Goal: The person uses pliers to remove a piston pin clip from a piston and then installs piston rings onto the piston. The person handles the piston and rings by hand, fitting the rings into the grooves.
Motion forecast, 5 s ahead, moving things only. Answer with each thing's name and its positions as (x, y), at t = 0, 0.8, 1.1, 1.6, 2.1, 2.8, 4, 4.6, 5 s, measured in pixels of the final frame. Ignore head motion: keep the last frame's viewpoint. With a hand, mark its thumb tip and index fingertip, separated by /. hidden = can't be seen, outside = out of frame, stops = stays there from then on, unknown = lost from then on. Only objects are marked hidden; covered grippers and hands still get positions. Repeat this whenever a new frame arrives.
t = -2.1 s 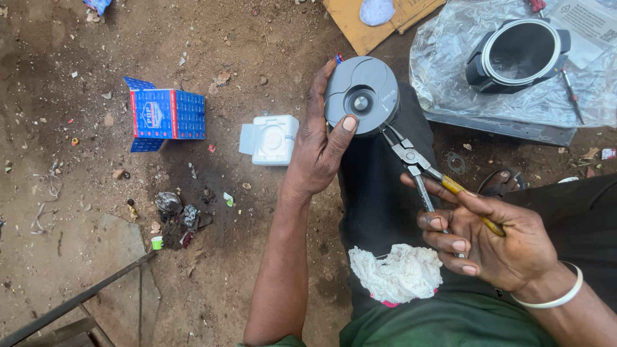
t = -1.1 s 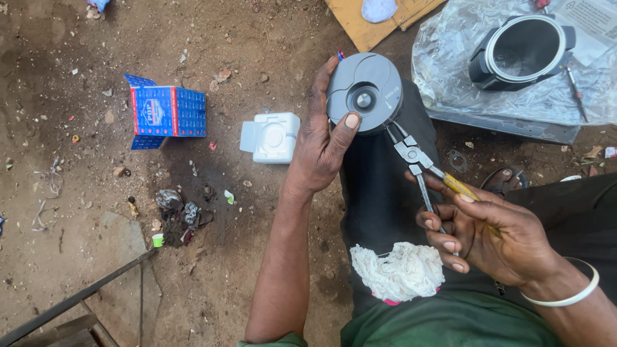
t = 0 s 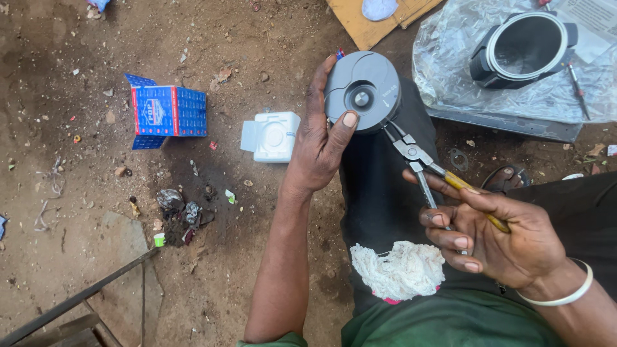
right hand: (469, 190)/(415, 178) (473, 186)/(430, 178) (478, 187)/(432, 176) (484, 187)/(442, 172) (467, 190)/(419, 185) (465, 196)/(416, 187) (459, 196)/(412, 183) stops

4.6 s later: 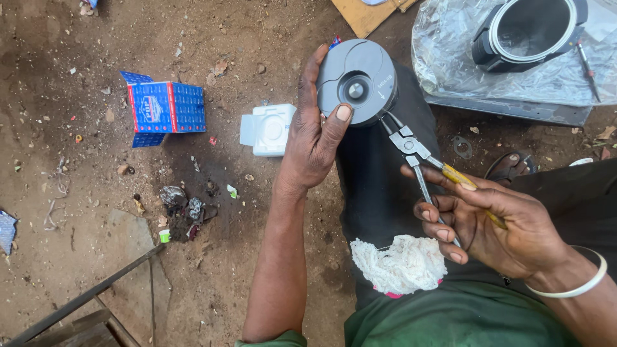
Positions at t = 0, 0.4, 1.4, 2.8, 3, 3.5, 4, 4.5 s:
grey metal piston: (356, 82) (356, 83) (355, 84) (353, 84) (354, 85) (353, 86) (348, 81) (352, 101)
yellow-handled pliers: (419, 157) (419, 158) (418, 158) (417, 159) (418, 160) (416, 160) (482, 152) (588, 42)
left hand: (349, 109)/(318, 58) (350, 109)/(318, 57) (349, 109)/(318, 58) (346, 110)/(316, 60) (346, 110)/(316, 60) (347, 112)/(316, 61) (338, 107)/(310, 57) (379, 154)/(311, 54)
right hand: (464, 182)/(410, 176) (462, 182)/(415, 173) (458, 188)/(411, 175) (461, 182)/(406, 176) (459, 191)/(415, 173) (461, 181)/(404, 177) (515, 179)/(465, 156) (590, 69)/(616, 30)

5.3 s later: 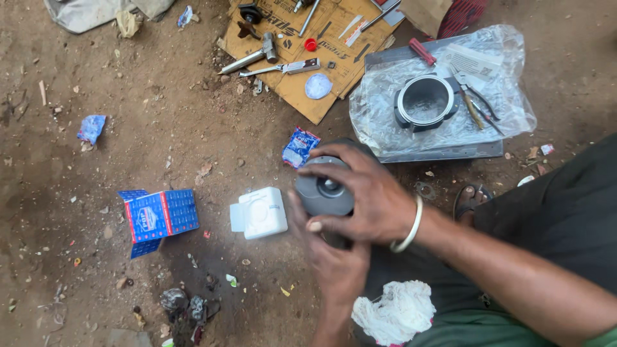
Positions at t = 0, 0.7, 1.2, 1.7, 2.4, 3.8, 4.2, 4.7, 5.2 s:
grey metal piston: (326, 191) (354, 188) (358, 184) (329, 163) (320, 212) stops
pale lilac ring wrapper: (318, 87) (318, 87) (299, 90) (292, 89) (297, 218) (475, 213) (490, 219) (457, 202) hidden
bunch of metal piston rings: hidden hidden hidden hidden hidden (465, 194) (465, 227) (443, 196) (464, 253)
left hand: (364, 220)/(293, 197) (383, 238)/(341, 163) (310, 102)/(305, 97) (295, 102)/(292, 97) (275, 242)/(278, 224) (379, 253)/(387, 256) (428, 259)/(419, 223) (435, 238)/(444, 235) (447, 257)/(458, 274)
right hand: (312, 233)/(304, 165) (385, 233)/(357, 162) (399, 207)/(378, 204) (375, 193)/(354, 178) (395, 262)/(376, 184) (528, 187)/(511, 174) (535, 208)/(528, 192) (498, 259)/(496, 236) outside

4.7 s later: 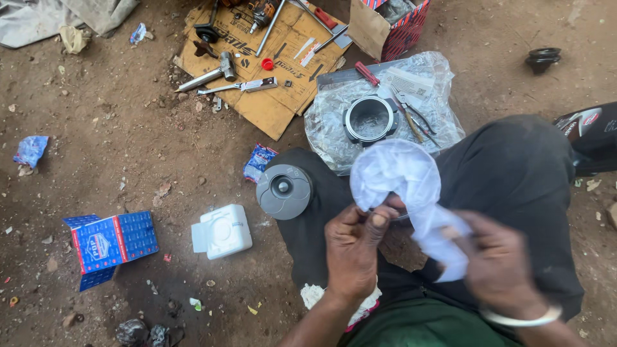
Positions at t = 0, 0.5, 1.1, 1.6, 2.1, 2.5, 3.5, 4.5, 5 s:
bunch of metal piston rings: (393, 181) (410, 227) (432, 251) (432, 246) (424, 240) (421, 234) (405, 212) (412, 83) (412, 83)
left hand: (385, 215)/(394, 213) (396, 231)/(407, 246) (406, 249)/(418, 259) (396, 243)/(415, 241) (393, 241)/(401, 234) (377, 234)/(383, 229) (377, 243)/(376, 220) (260, 268)/(262, 261) (366, 269)/(363, 244)
right hand: (443, 235)/(441, 215) (541, 191)/(552, 173) (457, 246)/(456, 229) (468, 229)/(462, 219) (466, 224)/(455, 211) (493, 217)/(483, 205) (422, 226)/(426, 219) (442, 56)/(437, 48) (454, 201)/(437, 182)

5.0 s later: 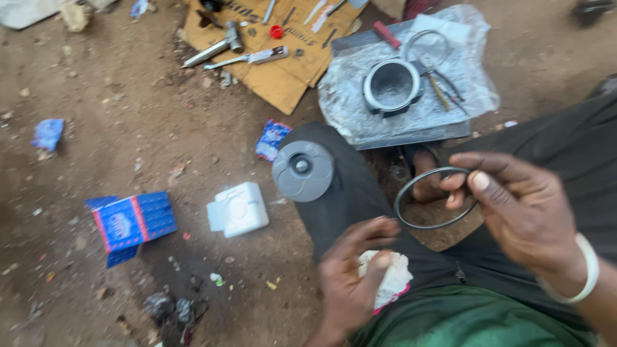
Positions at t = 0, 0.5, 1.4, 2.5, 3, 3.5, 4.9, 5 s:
dark piston ring: (436, 198) (422, 213) (390, 227) (338, 263) (341, 245) (341, 240) (302, 250) (302, 250)
thin corrugated oil ring: hidden hidden hidden hidden hidden (452, 170) (326, 201) (319, 199)
left hand: (382, 251)/(379, 225) (385, 232)/(380, 222) (401, 252)/(376, 195) (301, 284)/(347, 219) (309, 251)/(347, 227) (312, 239)/(307, 232) (293, 213)/(288, 199) (288, 205)/(280, 191)
right hand: (479, 178)/(460, 157) (467, 195)/(444, 176) (420, 271)/(414, 264) (471, 84)/(469, 75) (500, 72)/(507, 64) (463, 124)/(457, 116) (352, 182)/(343, 166) (345, 179)/(339, 162)

